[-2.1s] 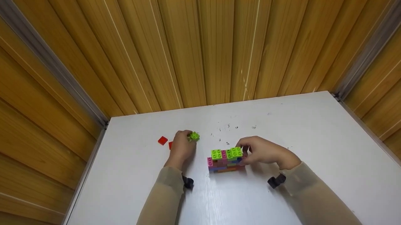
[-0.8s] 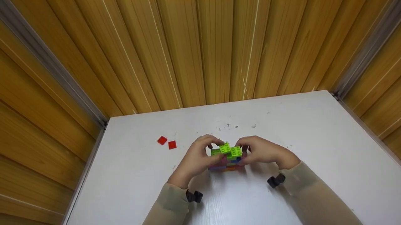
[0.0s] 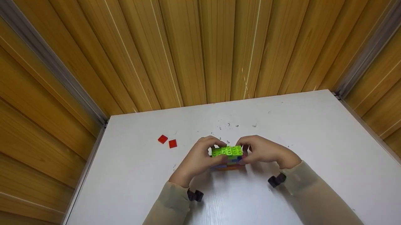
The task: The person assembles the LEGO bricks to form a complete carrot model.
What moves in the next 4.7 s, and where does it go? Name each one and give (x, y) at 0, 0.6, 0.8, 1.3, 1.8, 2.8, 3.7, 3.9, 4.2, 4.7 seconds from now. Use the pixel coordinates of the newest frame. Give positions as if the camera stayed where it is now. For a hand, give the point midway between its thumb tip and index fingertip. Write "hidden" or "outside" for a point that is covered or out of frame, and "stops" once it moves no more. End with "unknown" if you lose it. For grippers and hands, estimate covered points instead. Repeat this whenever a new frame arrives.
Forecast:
red square LEGO brick: (173, 144) (173, 144) (173, 144) (173, 144) (173, 144) (173, 144) (178, 143) (181, 139) (188, 135) (200, 139)
left hand: (231, 154) (232, 153) (232, 153) (232, 154) (232, 153) (177, 142) (179, 145) (184, 142) (192, 138) (206, 141)

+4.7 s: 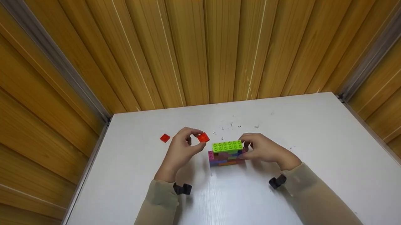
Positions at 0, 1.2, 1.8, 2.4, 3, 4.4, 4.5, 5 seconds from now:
red square LEGO brick: (203, 137) (212, 146) stops
left hand: (208, 141) (218, 149) (220, 147) (220, 146) (220, 147) (166, 135) (165, 137) (166, 140)

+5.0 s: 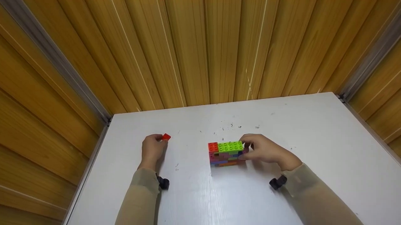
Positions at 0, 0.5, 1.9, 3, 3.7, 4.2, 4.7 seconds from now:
red square LEGO brick: (166, 137) (169, 137) (233, 136) (243, 144) stops
left hand: (167, 140) (170, 140) (233, 139) (244, 147) (243, 148) (243, 147) (231, 147)
right hand: (241, 156) (241, 155) (242, 155) (242, 156) (241, 153) (242, 146) (242, 147)

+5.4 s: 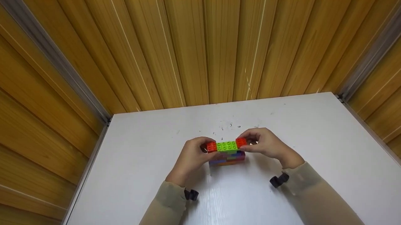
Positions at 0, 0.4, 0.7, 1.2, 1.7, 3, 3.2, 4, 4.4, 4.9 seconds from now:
multicolored LEGO carrot model: (227, 154) (227, 154) (227, 154) (227, 154) (227, 154) (226, 149) (225, 146) (223, 136) (223, 133) (223, 133)
lime green square LEGO brick: (227, 146) (227, 146) (227, 146) (227, 146) (227, 146) (225, 140) (224, 134) (222, 122) (221, 118) (221, 118)
red square LEGO brick: (212, 147) (212, 147) (212, 147) (212, 147) (212, 147) (211, 140) (210, 135) (208, 122) (208, 118) (208, 117)
red square LEGO brick: (241, 142) (242, 142) (241, 142) (241, 142) (241, 142) (240, 137) (238, 131) (235, 119) (234, 115) (234, 114)
left hand: (221, 151) (222, 150) (222, 150) (223, 150) (218, 149) (213, 156) (213, 151) (211, 142) stops
right hand: (242, 147) (242, 147) (241, 148) (241, 148) (242, 145) (244, 152) (243, 149) (242, 138) stops

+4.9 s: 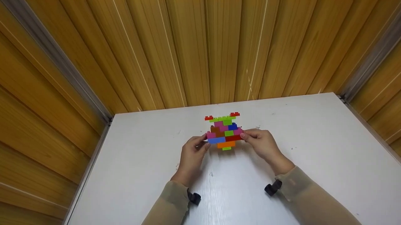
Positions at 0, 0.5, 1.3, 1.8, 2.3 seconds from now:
lime green square LEGO brick: (222, 118) (222, 119) (221, 124) (221, 126) (221, 127)
red square LEGO brick: (209, 117) (209, 119) (208, 124) (209, 126) (209, 127)
red square LEGO brick: (235, 114) (234, 116) (233, 121) (233, 124) (232, 125)

